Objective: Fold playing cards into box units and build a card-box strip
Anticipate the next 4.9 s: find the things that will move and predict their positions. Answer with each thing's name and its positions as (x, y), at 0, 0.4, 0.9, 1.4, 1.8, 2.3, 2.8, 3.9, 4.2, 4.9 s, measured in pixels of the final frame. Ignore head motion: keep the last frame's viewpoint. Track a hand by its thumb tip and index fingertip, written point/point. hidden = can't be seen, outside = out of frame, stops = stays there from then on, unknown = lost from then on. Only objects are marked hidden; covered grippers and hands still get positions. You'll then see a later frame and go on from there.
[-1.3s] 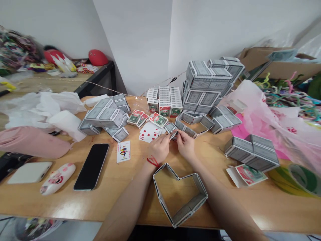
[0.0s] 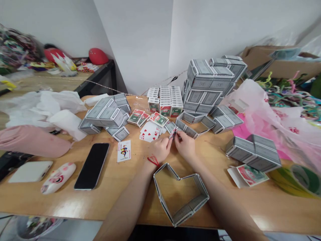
left hand: (171, 140)/(167, 145) (168, 137)/(166, 142) (168, 138)/(165, 143) (167, 138)/(166, 140) (159, 130)/(161, 119) unknown

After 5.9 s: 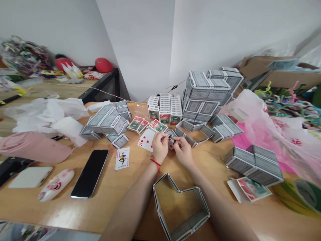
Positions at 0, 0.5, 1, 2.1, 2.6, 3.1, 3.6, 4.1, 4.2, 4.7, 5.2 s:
red hearts playing card: (171, 143) (174, 144) (174, 142) (175, 139) (172, 141) (173, 141) (173, 141) (175, 145) (175, 144) (174, 149) (174, 150)
left hand: (167, 136)/(168, 138) (172, 138)/(172, 137) (168, 140)/(172, 138) (170, 138)/(170, 133) (168, 137)/(169, 133) (168, 135)/(168, 131) (168, 136)/(169, 139) (172, 138)/(169, 147) (172, 138)/(169, 146) (173, 142)/(173, 145) (174, 141)/(174, 145)
right hand: (174, 143)/(174, 140) (179, 140)/(177, 139) (180, 141)/(178, 140) (183, 137)/(180, 136) (177, 140)/(179, 144) (177, 140)/(176, 137) (178, 140)/(177, 135) (177, 139)/(180, 143) (178, 139)/(178, 142) (176, 139)/(178, 145) (176, 140)/(177, 146)

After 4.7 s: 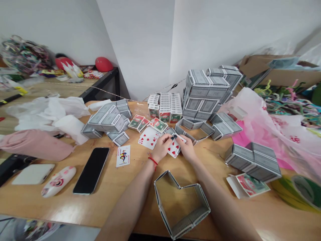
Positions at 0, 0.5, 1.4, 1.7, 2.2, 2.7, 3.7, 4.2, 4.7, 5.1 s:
left hand: (173, 139)/(173, 143) (174, 139)/(174, 143) (172, 141)/(173, 142) (167, 136)/(168, 137) (171, 138)/(171, 138) (170, 138)/(173, 137) (171, 138)/(173, 139) (168, 136)/(168, 140) (168, 135)/(165, 140) (171, 138)/(166, 142)
right hand: (176, 137)/(178, 143) (176, 138)/(177, 144) (183, 135)/(181, 141) (179, 137)/(178, 134) (178, 138)/(177, 138) (178, 138)/(178, 136) (178, 138)/(178, 139) (177, 138)/(174, 138) (176, 143)/(173, 144) (175, 141)/(173, 142)

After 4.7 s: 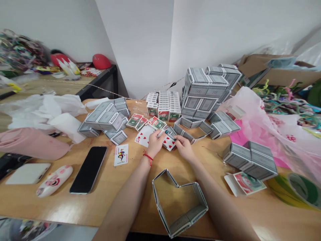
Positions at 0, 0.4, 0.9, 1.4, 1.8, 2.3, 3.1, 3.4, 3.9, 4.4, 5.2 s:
red hearts playing card: (169, 141) (169, 142) (170, 142) (171, 134) (171, 133) (172, 135) (172, 138) (173, 140) (173, 141) stops
left hand: (166, 134)/(163, 138) (169, 137)/(164, 141) (167, 135)/(162, 140) (169, 135)/(169, 134) (167, 136)/(166, 136) (166, 136)/(169, 128) (167, 136)/(170, 133) (167, 136)/(171, 134) (167, 137)/(171, 135) (167, 137)/(171, 136) (168, 137)/(172, 137)
right hand: (174, 142)/(171, 143) (173, 140)/(171, 141) (175, 140)/(172, 140) (178, 136)/(175, 135) (176, 136)/(175, 133) (178, 137)/(178, 126) (178, 136)/(176, 132) (178, 137)/(177, 135) (179, 138)/(177, 135) (178, 138)/(176, 137) (179, 136)/(177, 138)

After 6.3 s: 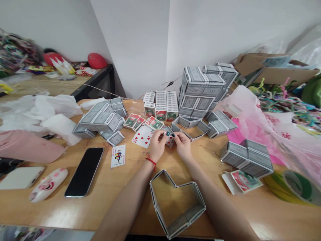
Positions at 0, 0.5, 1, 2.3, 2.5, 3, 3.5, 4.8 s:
red hearts playing card: (170, 139) (169, 139) (169, 139) (163, 138) (167, 139) (172, 139) stops
left hand: (167, 135)/(167, 135) (166, 134)/(167, 136) (167, 135)/(169, 135) (159, 130)/(160, 131) (162, 132)/(163, 132) (169, 139)/(171, 137) (168, 143)/(172, 138) (168, 139)/(169, 138)

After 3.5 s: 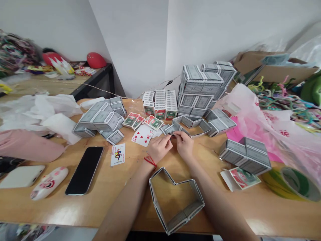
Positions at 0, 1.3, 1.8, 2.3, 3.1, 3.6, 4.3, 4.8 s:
left hand: (167, 142)/(171, 136) (167, 137)/(168, 137) (161, 135)/(165, 132) (165, 137)/(167, 135) (164, 135)/(164, 136) (166, 137)/(167, 136) (164, 136)/(167, 135) (162, 135)/(165, 134)

